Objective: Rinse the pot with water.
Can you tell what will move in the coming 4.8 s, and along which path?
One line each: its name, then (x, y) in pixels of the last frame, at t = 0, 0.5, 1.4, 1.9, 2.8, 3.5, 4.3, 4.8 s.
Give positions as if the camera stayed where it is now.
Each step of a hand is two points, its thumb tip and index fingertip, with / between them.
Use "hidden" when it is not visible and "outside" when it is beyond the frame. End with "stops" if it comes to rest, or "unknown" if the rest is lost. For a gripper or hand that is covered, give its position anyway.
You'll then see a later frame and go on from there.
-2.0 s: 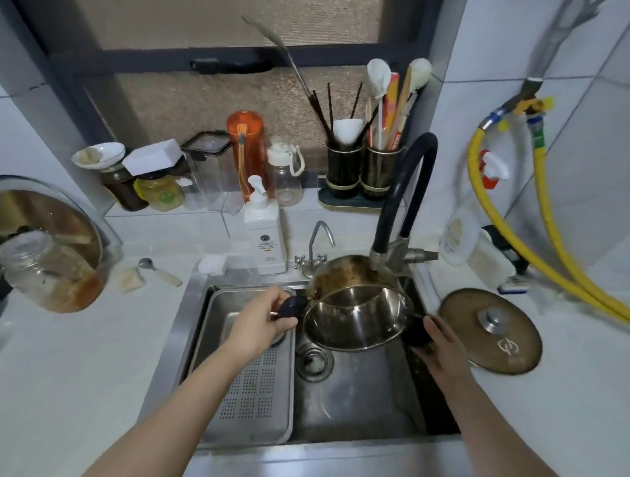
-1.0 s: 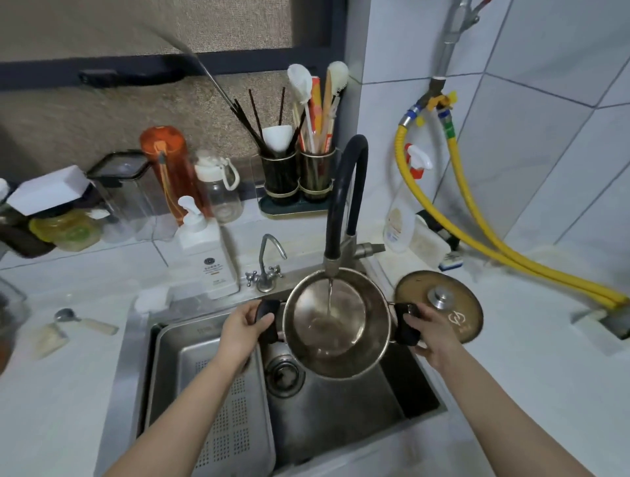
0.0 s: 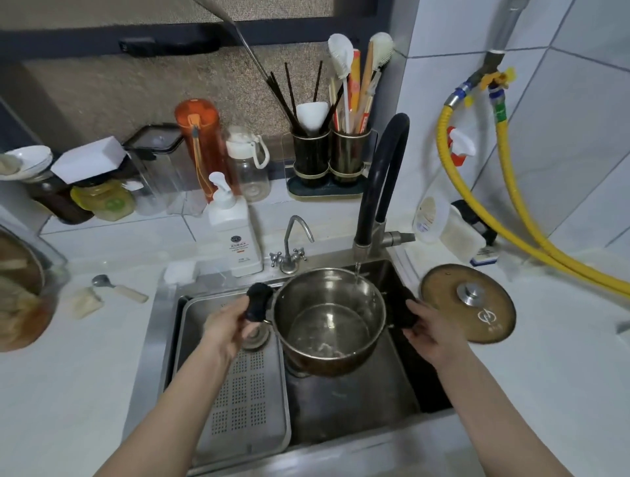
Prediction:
steel pot with black handles: (329, 320) (331, 335) (301, 302) (288, 298) (301, 304) (407, 303) (369, 312) (335, 313)
left hand: (247, 303)/(253, 305) (260, 301)/(260, 306) (233, 275)/(235, 279) (221, 255)/(227, 260) (227, 301)/(229, 297) (348, 274)/(332, 280) (321, 279)/(315, 285) (294, 295)/(282, 292)
right hand: (402, 304)/(401, 297) (405, 336)/(404, 331) (356, 289)/(370, 279) (340, 287)/(346, 275) (360, 272)/(357, 273) (498, 269)/(479, 277) (447, 302)/(448, 292) (401, 296)/(397, 288)

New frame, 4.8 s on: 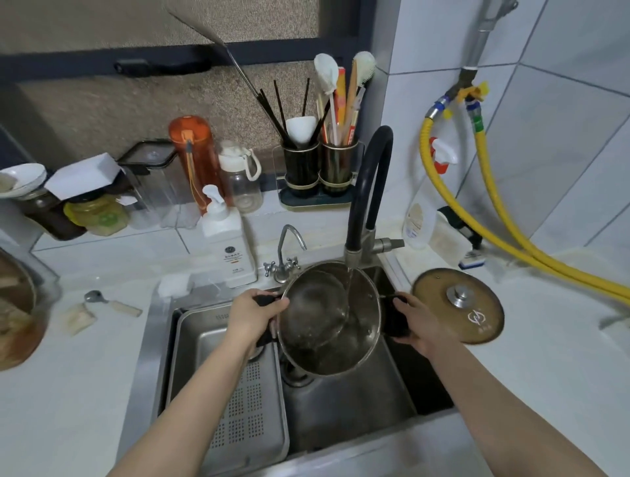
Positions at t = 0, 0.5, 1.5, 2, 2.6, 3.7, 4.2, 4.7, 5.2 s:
steel pot with black handles: (329, 319) (335, 335) (317, 324) (353, 311) (346, 315) (341, 320) (332, 316) (358, 314) (346, 317)
left hand: (288, 302)/(277, 300) (315, 294)/(304, 307) (303, 305)/(302, 289) (349, 282)/(345, 261) (340, 271)/(342, 272) (313, 282)/(314, 281) (291, 287)/(299, 281) (336, 293)/(340, 286) (359, 319)/(367, 318)
right hand: (392, 300)/(388, 292) (352, 283)/(349, 279) (335, 295)/(333, 293) (363, 274)/(357, 271) (341, 269)/(347, 282) (340, 296)/(349, 269) (336, 283)/(330, 283) (364, 284)/(359, 275) (348, 286)/(344, 273)

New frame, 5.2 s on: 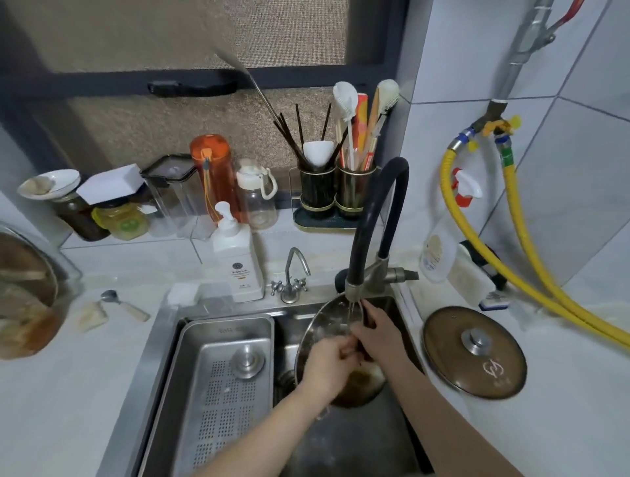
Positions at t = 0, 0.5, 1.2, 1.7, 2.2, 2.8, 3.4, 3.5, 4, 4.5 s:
steel pot with black handles: (343, 352) (335, 354) (356, 339) (351, 346) (352, 381) (337, 389) (295, 411) (275, 426) outside outside
left hand: (357, 357)/(365, 357) (298, 326)/(292, 324) (314, 321)/(315, 305) (312, 331)/(312, 311) (334, 338)/(333, 309) (331, 404)/(338, 317) (304, 428)/(321, 325) (303, 430)/(321, 324) (330, 452)/(351, 347) (418, 397)/(425, 356)
right hand: (348, 320)/(346, 304) (374, 325)/(366, 313) (407, 294)/(415, 277) (387, 290)/(396, 275) (388, 307)/(388, 302) (412, 351)/(420, 344) (409, 378)/(425, 372) (408, 399)/(427, 377) (445, 438)/(458, 396) (531, 397)/(527, 383)

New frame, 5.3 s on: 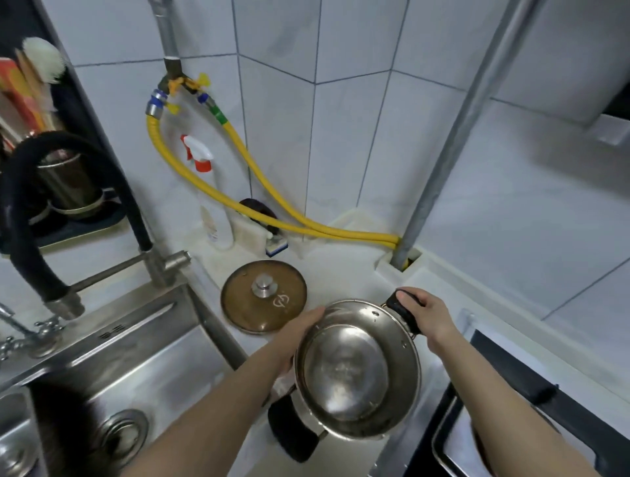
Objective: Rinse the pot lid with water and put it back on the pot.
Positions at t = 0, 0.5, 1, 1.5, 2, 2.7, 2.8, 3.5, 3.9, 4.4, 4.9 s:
steel pot with black handles: (355, 369) (390, 303) (367, 305) (177, 368) stops
brown glass pot lid: (264, 296) (264, 296) (264, 296) (263, 294) (228, 324) (124, 361) (119, 359) (121, 348) (136, 341) (80, 385) (127, 394)
left hand: (327, 308)/(338, 317) (336, 306)/(341, 294) (317, 302)/(322, 300) (184, 389)/(193, 382) (132, 404)/(138, 393) (89, 363)/(87, 345) (84, 358)/(86, 340) (92, 336)/(95, 323) (105, 320)/(107, 322) (14, 384)/(21, 372) (66, 399)/(69, 370)
right hand: (397, 293)/(395, 290) (401, 289)/(397, 286) (394, 287)/(386, 283) (259, 292)/(261, 271) (224, 308)/(231, 300) (164, 286)/(184, 273) (166, 268)/(187, 255) (193, 255)/(193, 263) (161, 299)/(160, 299) (87, 374)/(90, 349) (138, 391)/(146, 365)

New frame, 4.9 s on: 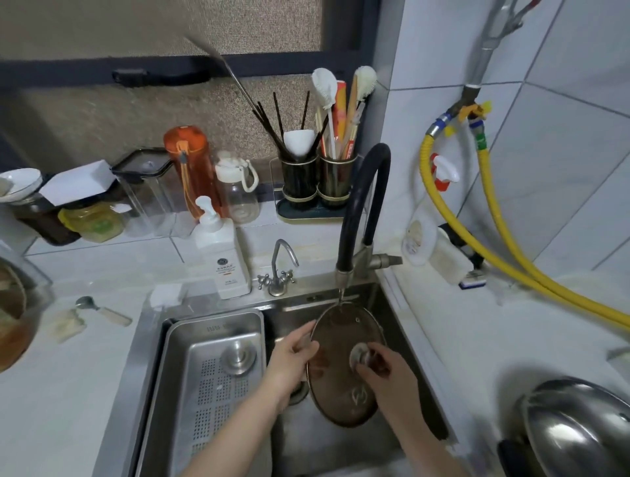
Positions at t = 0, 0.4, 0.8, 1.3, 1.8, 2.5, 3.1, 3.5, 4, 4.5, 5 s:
brown glass pot lid: (346, 363) (322, 334) (355, 307) (332, 322) (344, 318) (310, 330) (316, 328) (319, 329) (326, 328) (332, 329) (353, 325)
left hand: (316, 345)/(320, 323) (300, 338)/(300, 310) (346, 332)/(350, 308) (350, 349)/(351, 336) (299, 328)/(291, 303) (265, 344)/(265, 329) (272, 332)/(269, 311) (288, 344)/(289, 320) (310, 324)/(311, 323) (308, 308)/(304, 295) (354, 292)/(351, 298)
right hand: (357, 366)/(363, 347) (336, 329)/(339, 315) (351, 306)/(359, 285) (355, 325)/(358, 297) (386, 321)/(387, 292) (354, 309)/(348, 295) (361, 327)/(352, 308) (362, 338)/(350, 330) (362, 299)/(342, 308) (338, 324)/(343, 311) (366, 321)/(366, 311)

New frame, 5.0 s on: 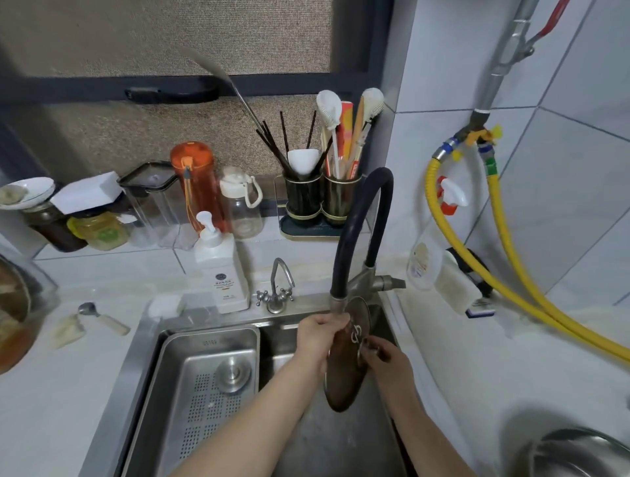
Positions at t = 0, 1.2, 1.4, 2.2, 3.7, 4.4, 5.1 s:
brown glass pot lid: (346, 353) (339, 338) (334, 350) (309, 382) outside outside outside
left hand: (350, 318)/(345, 324) (313, 320)/(311, 307) (308, 326)/(307, 314) (278, 364)/(280, 345) outside/(553, 442) outside/(547, 449) outside/(544, 448)
right hand: (362, 348)/(363, 337) (379, 307)/(380, 296) (378, 309)/(380, 298) (326, 380)/(333, 356) outside outside outside

